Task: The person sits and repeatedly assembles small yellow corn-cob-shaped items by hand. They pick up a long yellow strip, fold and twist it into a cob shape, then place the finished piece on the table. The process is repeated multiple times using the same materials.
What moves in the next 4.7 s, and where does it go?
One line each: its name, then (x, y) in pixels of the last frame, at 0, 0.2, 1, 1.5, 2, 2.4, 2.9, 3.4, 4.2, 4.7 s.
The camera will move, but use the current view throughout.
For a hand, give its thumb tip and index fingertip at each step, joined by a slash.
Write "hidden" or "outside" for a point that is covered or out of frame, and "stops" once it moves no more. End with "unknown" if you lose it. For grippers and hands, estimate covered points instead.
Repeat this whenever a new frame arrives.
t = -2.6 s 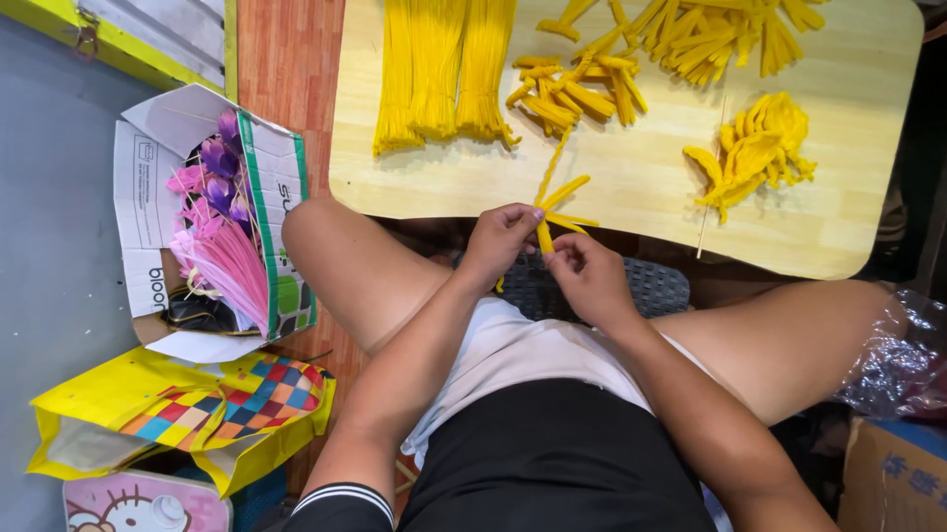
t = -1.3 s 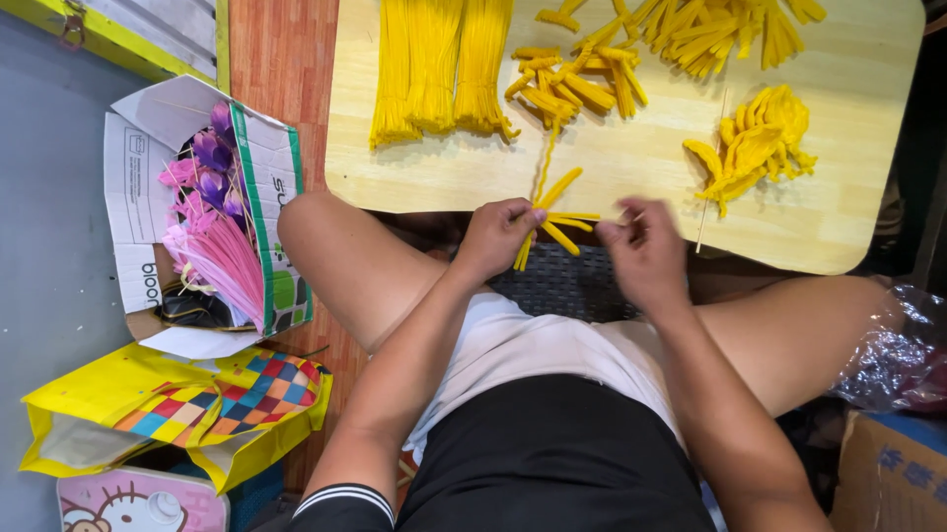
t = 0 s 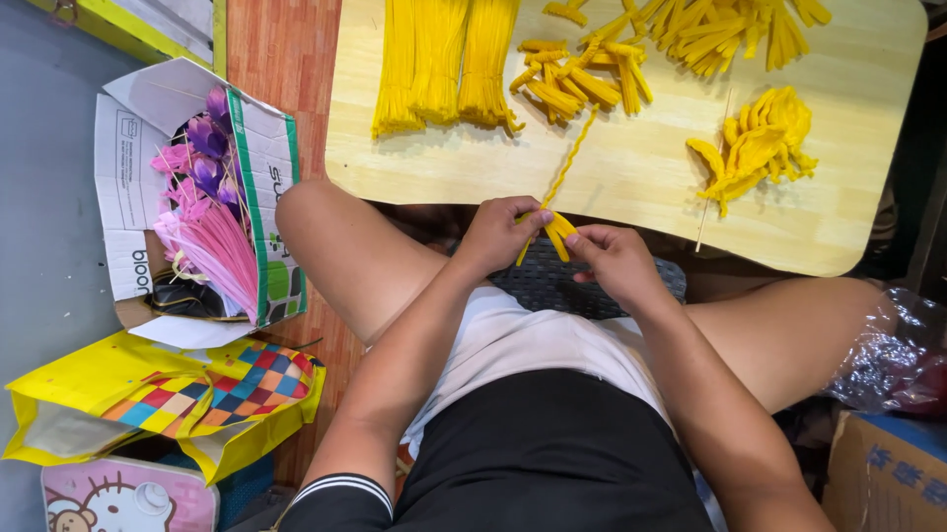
yellow pipe-cleaner bundle with twisted stem: (555, 226) (554, 226) (559, 222) (559, 225) (557, 227) (552, 230) (574, 213) (573, 212) (575, 236) (568, 218)
left hand: (547, 210)/(550, 219) (547, 207)/(548, 215) (549, 232)/(549, 232) (555, 233)/(552, 228) (551, 207)/(551, 214) (552, 203)/(552, 210) (562, 225)/(565, 222) (567, 224)/(580, 195) (567, 247)/(595, 235) (561, 230)/(584, 208)
right hand: (571, 238)/(566, 235) (560, 239)/(555, 235) (568, 239)/(564, 236) (560, 237)/(553, 235) (557, 243)/(555, 237) (554, 250)/(549, 250) (571, 229)/(563, 227) (573, 228)/(561, 226) (616, 187)/(624, 147) (588, 230)/(579, 229)

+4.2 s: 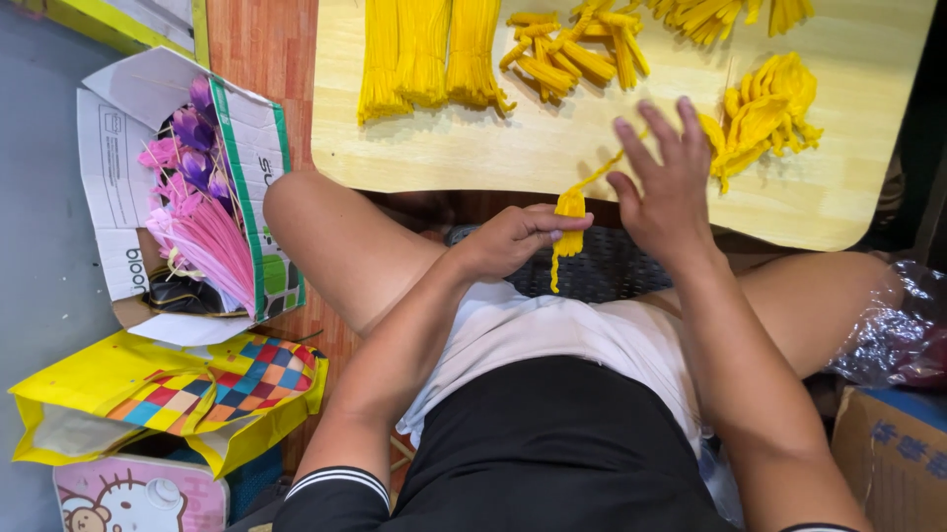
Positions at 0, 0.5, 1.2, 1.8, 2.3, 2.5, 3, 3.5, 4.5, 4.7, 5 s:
yellow pipe-cleaner bundle with twisted stem: (570, 219) (562, 200) (558, 188) (544, 205) (545, 217) (545, 218) (550, 205) (564, 187) (548, 165) (542, 161) (549, 166)
left hand: (561, 230)/(590, 216) (555, 212)/(579, 189) (556, 212)/(574, 180) (543, 185)/(540, 180) (536, 195)/(552, 184) (534, 191)/(546, 184) (541, 180)/(552, 180) (571, 235)/(582, 195) (519, 203)/(575, 157) (516, 203)/(573, 153) (510, 190)/(549, 145)
right hand: (611, 165)/(618, 123) (583, 211)/(574, 211) (565, 217)/(554, 211) (556, 228)/(550, 224) (556, 238)/(550, 250) (553, 238)/(549, 253) (564, 229)/(555, 227) (575, 213)/(566, 211) (576, 192)/(589, 164) (571, 181)/(580, 162) (578, 181)/(584, 166)

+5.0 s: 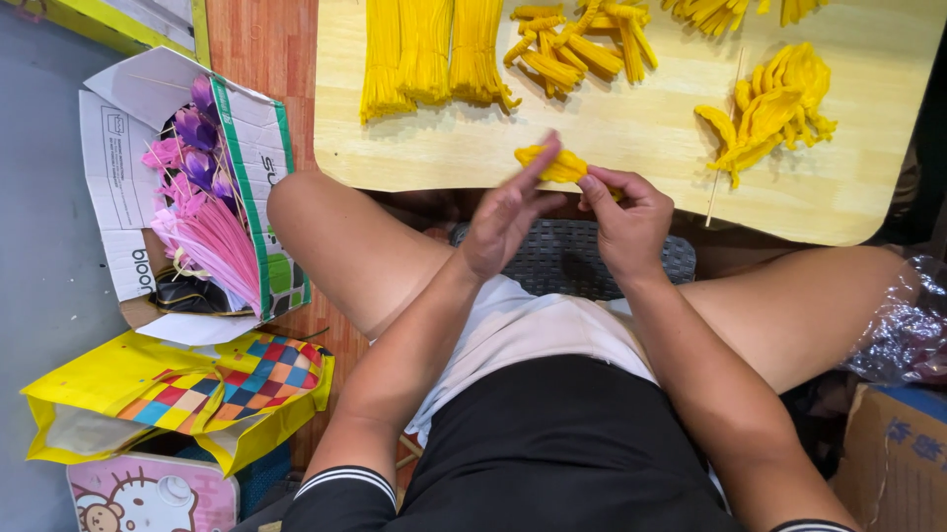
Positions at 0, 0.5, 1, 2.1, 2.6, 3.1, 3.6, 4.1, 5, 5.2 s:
yellow pipe-cleaner bundle with twisted stem: (556, 164) (560, 238) (574, 249) (645, 265) (636, 230) (617, 198) (597, 237) (590, 261) (597, 286) (597, 287)
left hand: (517, 190)/(556, 143) (567, 238)/(564, 254) (598, 231)/(589, 263) (659, 282)/(653, 304) (631, 237)/(613, 236) (628, 197)/(628, 215) (619, 242)/(623, 247) (613, 245)/(612, 272) (626, 274)/(624, 302) (631, 303)/(615, 304)
right hand: (586, 178)/(592, 163) (571, 239)/(572, 232) (598, 242)/(593, 236) (648, 239)/(648, 239) (667, 249)/(660, 254) (636, 217)/(637, 214) (643, 240)/(636, 241) (628, 256)/(620, 241) (650, 277)/(638, 272) (640, 277)/(626, 293)

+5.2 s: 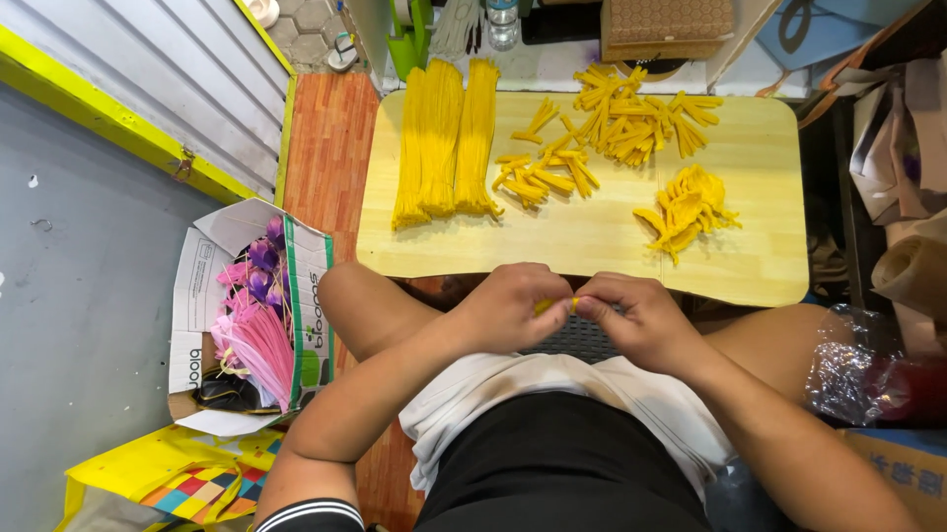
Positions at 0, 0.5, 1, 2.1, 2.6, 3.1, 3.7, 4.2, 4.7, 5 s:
yellow pipe-cleaner bundle with twisted stem: (549, 304) (548, 308) (538, 285) (557, 271) (559, 274) (547, 282) (548, 278) (549, 284) (552, 277) (543, 284)
left hand: (570, 308)/(563, 315) (564, 297)/(560, 319) (555, 305)/(562, 249) (570, 259)/(572, 235) (557, 284)/(566, 259) (555, 295)/(557, 262) (567, 300)/(552, 247) (559, 271)/(559, 258) (551, 281)/(536, 254) (540, 291)/(543, 276)
right hand: (579, 297)/(574, 312) (577, 297)/(575, 294) (565, 298)/(557, 328) (564, 289)/(561, 320) (564, 293)/(559, 317) (562, 300)/(559, 322) (567, 296)/(567, 323) (562, 300)/(555, 321) stops

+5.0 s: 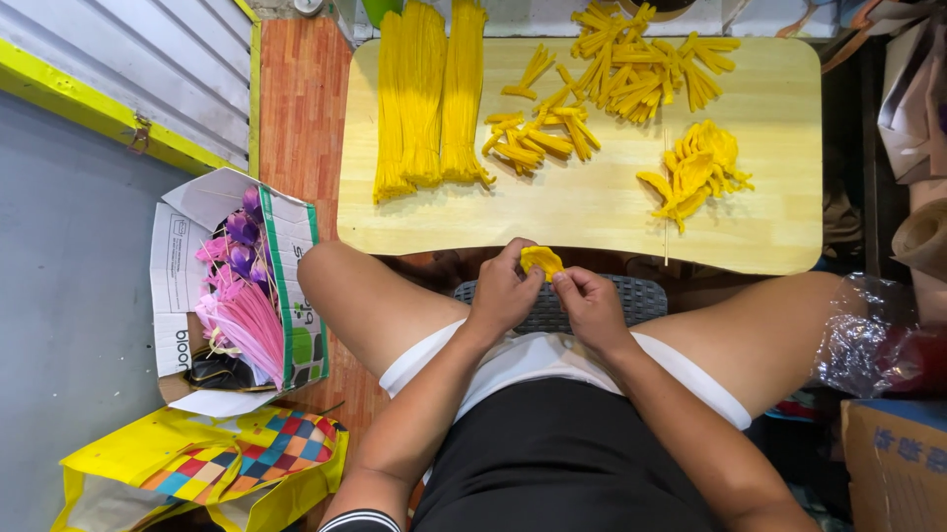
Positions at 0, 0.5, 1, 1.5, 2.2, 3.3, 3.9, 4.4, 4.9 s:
yellow pipe-cleaner bundle with twisted stem: (540, 263) (545, 258) (728, 142) (617, 157) stops
yellow pipe-cleaner bundle with twisted stem: (515, 154) (515, 154) (515, 154) (515, 154) (515, 154) (528, 255) (515, 279) (551, 258) (559, 265)
left hand: (537, 268)/(540, 251) (550, 265)/(543, 233) (539, 257)/(541, 253) (538, 238)/(539, 234) (516, 237)/(519, 236) (519, 243)/(525, 241) (517, 256)/(525, 255) (543, 254)/(546, 237) (536, 256)/(539, 245)
right hand: (557, 273)/(550, 293) (560, 272)/(553, 292) (735, 167)/(711, 178) (631, 215)/(641, 221) (535, 176)/(540, 158) (532, 238)/(525, 222) (615, 242)/(622, 238) (550, 263)/(553, 240) (558, 255)/(554, 255)

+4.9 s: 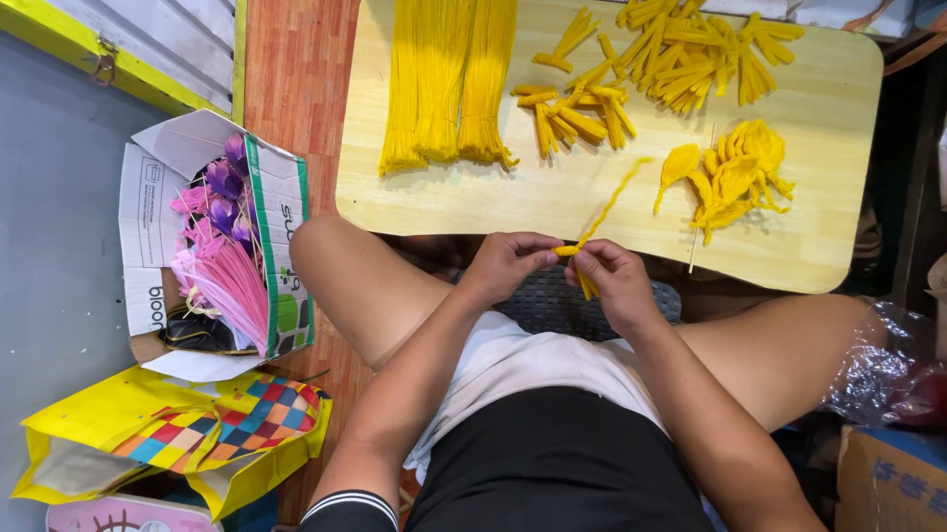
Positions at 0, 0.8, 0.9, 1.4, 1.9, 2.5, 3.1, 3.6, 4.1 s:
yellow pipe-cleaner bundle with twisted stem: (580, 267) (585, 261) (574, 264) (554, 264) (551, 258) (550, 252) (550, 248) (549, 258) (555, 255)
left hand: (557, 257)/(561, 244) (554, 234)/(555, 213) (566, 240)/(572, 234) (543, 238)/(547, 248) (539, 232)/(541, 240) (556, 265)/(560, 242) (559, 251)/(558, 238) (560, 263)/(562, 246) (551, 255)/(562, 240)
right hand: (579, 255)/(574, 254) (582, 250)/(582, 241) (565, 264)/(570, 244) (577, 269)/(572, 254) (556, 279)/(560, 266) (571, 269)/(568, 281) (570, 265)/(575, 267) (572, 266)/(573, 270) (584, 260)/(588, 267)

